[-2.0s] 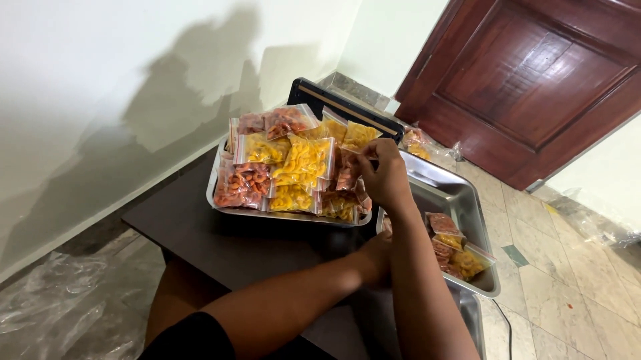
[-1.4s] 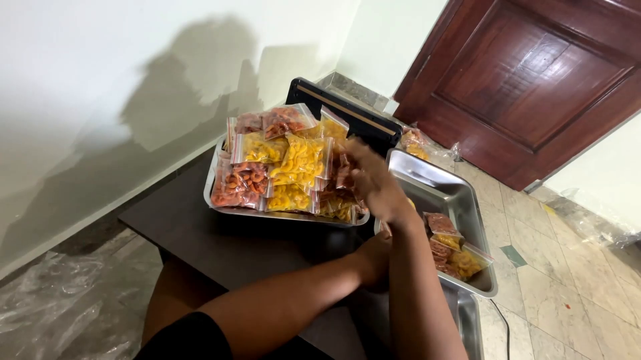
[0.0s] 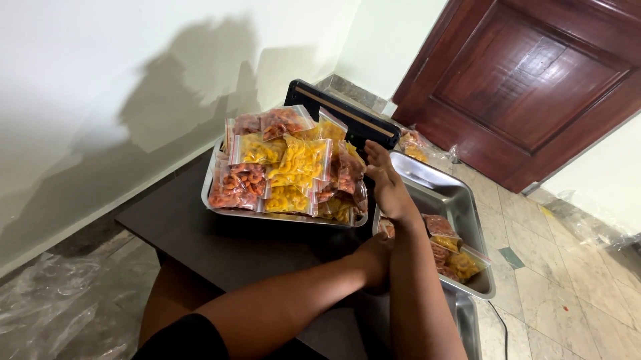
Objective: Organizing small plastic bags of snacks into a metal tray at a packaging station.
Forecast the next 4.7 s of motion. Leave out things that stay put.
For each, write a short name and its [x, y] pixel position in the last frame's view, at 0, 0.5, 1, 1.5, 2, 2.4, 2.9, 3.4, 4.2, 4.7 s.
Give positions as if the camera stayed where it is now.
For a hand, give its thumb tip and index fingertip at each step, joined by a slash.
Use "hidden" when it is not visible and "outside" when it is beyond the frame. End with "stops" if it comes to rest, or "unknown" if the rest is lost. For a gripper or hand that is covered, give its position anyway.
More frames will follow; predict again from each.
small bag of yellow snacks: hidden [401, 207] [395, 213] [401, 220] [437, 210] [419, 208] [411, 221] [416, 220] [423, 185] [351, 132]
left hand: [399, 273]/[397, 265] [404, 286]/[418, 255] [405, 284]/[416, 252] [413, 277]/[419, 248] [424, 247]/[417, 205] [410, 221]/[406, 217] [408, 222]/[397, 200] [411, 224]/[404, 194] [414, 234]/[404, 212] [412, 237]/[403, 227]
right hand: [372, 166]/[368, 140] [396, 194]/[402, 183] [377, 230]/[388, 208] [398, 215]/[406, 228] [431, 205]/[461, 216] [420, 226]/[428, 189] [419, 228]/[414, 191] [426, 214]/[419, 206] [445, 173]/[439, 168] [375, 125]/[368, 123]

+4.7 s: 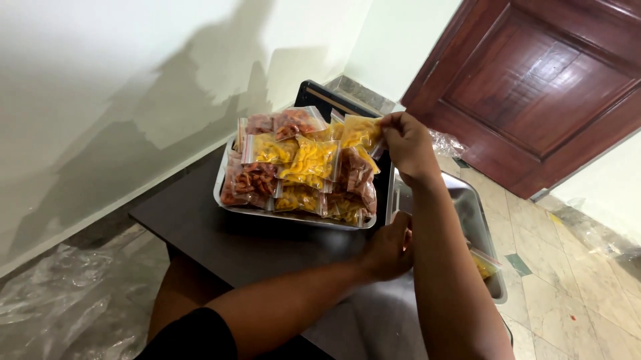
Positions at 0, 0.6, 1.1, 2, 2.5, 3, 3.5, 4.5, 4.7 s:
small bag of red snacks: hidden hidden [402, 224] [406, 229] [453, 222] [452, 219] [439, 227] [420, 226] [422, 231]
left hand: [421, 240]/[412, 230] [416, 247]/[411, 232] [419, 256]/[415, 248] [415, 259]/[401, 261] [414, 249]/[413, 242] [421, 249]/[419, 243] [423, 243]/[418, 231] [407, 210]/[403, 199] [414, 216]/[404, 194]
right hand: [386, 127]/[380, 125] [371, 133]/[370, 125] [420, 151]/[413, 151] [401, 249]/[408, 229] [431, 238]/[439, 238] [426, 231]/[436, 235] [441, 234]/[435, 199] [423, 237]/[415, 209] [427, 230]/[419, 216]

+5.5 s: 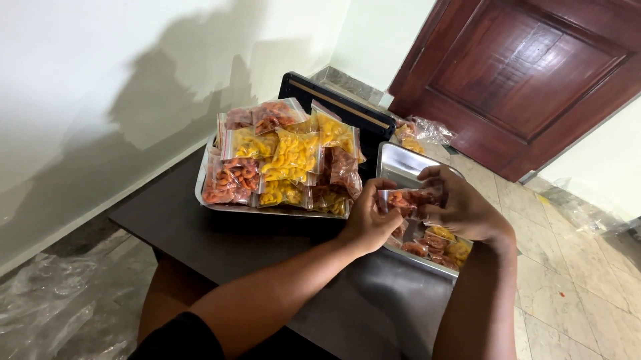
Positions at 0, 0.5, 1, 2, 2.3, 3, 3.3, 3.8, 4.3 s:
small bag of red snacks: [408, 203] [402, 209] [405, 207] [408, 200] [410, 208] [405, 207] [419, 208] [403, 227] [420, 207]
left hand: [396, 217]/[394, 192] [398, 212]/[399, 193] [408, 211]/[403, 193] [412, 220]/[406, 212] [410, 225]/[414, 221] [406, 213]/[397, 182] [412, 222]/[410, 205] [405, 207]/[404, 206] [410, 214]/[403, 199]
right hand: [415, 219]/[413, 192] [402, 223]/[399, 211] [407, 211]/[407, 213] [411, 197]/[420, 211] [423, 215]/[417, 194] [414, 218]/[409, 194] [435, 211]/[437, 209] [407, 234]/[402, 199] [422, 196]/[426, 170]

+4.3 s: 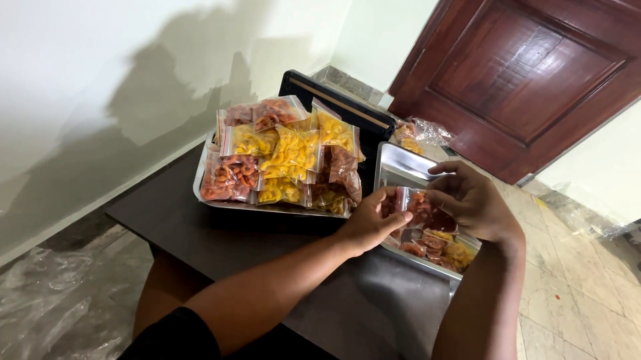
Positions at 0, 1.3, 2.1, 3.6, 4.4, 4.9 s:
small bag of red snacks: [421, 208] [402, 202] [402, 197] [305, 113] stops
left hand: [411, 215]/[404, 200] [404, 202]/[401, 199] [403, 198]/[406, 192] [403, 232]/[405, 233] [398, 221]/[399, 204] [405, 206]/[400, 204]
right hand: [423, 197]/[428, 172] [412, 211]/[403, 190] [420, 197]/[415, 191] [409, 152]/[411, 145] [383, 222]/[392, 210] [416, 187]/[411, 192]

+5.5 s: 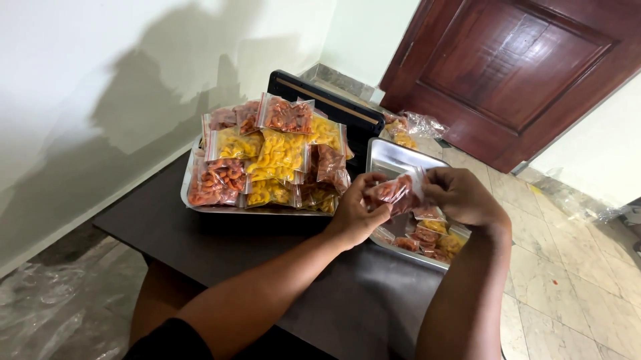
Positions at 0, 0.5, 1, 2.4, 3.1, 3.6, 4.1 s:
small bag of red snacks: [397, 193] [390, 201] [392, 203] [388, 199] [390, 188] [390, 193] [383, 191]
left hand: [391, 209]/[385, 180] [390, 201]/[380, 173] [393, 198]/[392, 195] [378, 204]/[382, 196] [396, 205]/[393, 205] [393, 208]/[388, 212] [391, 201]/[390, 207]
right hand: [420, 188]/[421, 192] [393, 207]/[393, 192] [398, 202]/[398, 201] [397, 208]/[392, 194] [408, 173]/[406, 172] [394, 215]/[389, 167] [403, 201]/[401, 161]

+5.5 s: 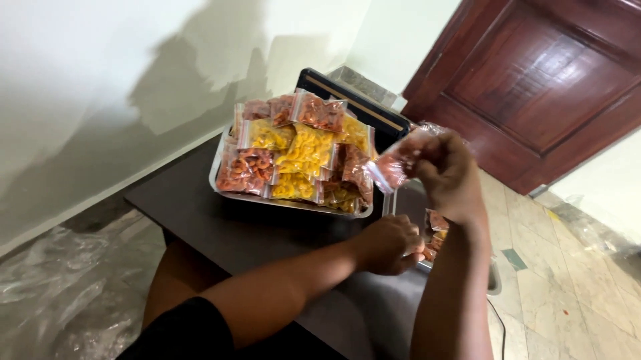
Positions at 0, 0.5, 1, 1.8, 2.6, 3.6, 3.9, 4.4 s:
small bag of red snacks: [397, 163] [335, 143] [341, 143] stops
small bag of red snacks: hidden hidden hidden [437, 219] [452, 188] [414, 199] [415, 218] [418, 219]
left hand: [419, 255]/[414, 252] [401, 247]/[402, 246] [408, 250]/[408, 242] [405, 266]/[405, 225] [425, 251]/[405, 229] [414, 208]/[410, 206] [414, 208]/[407, 209] [416, 207]/[413, 206]
right hand: [416, 161]/[420, 146] [351, 137]/[346, 126] [393, 134]/[398, 132] [400, 252]/[402, 233] [426, 201]/[437, 187] [413, 212]/[417, 179] [415, 216]/[420, 209] [417, 224]/[419, 210]

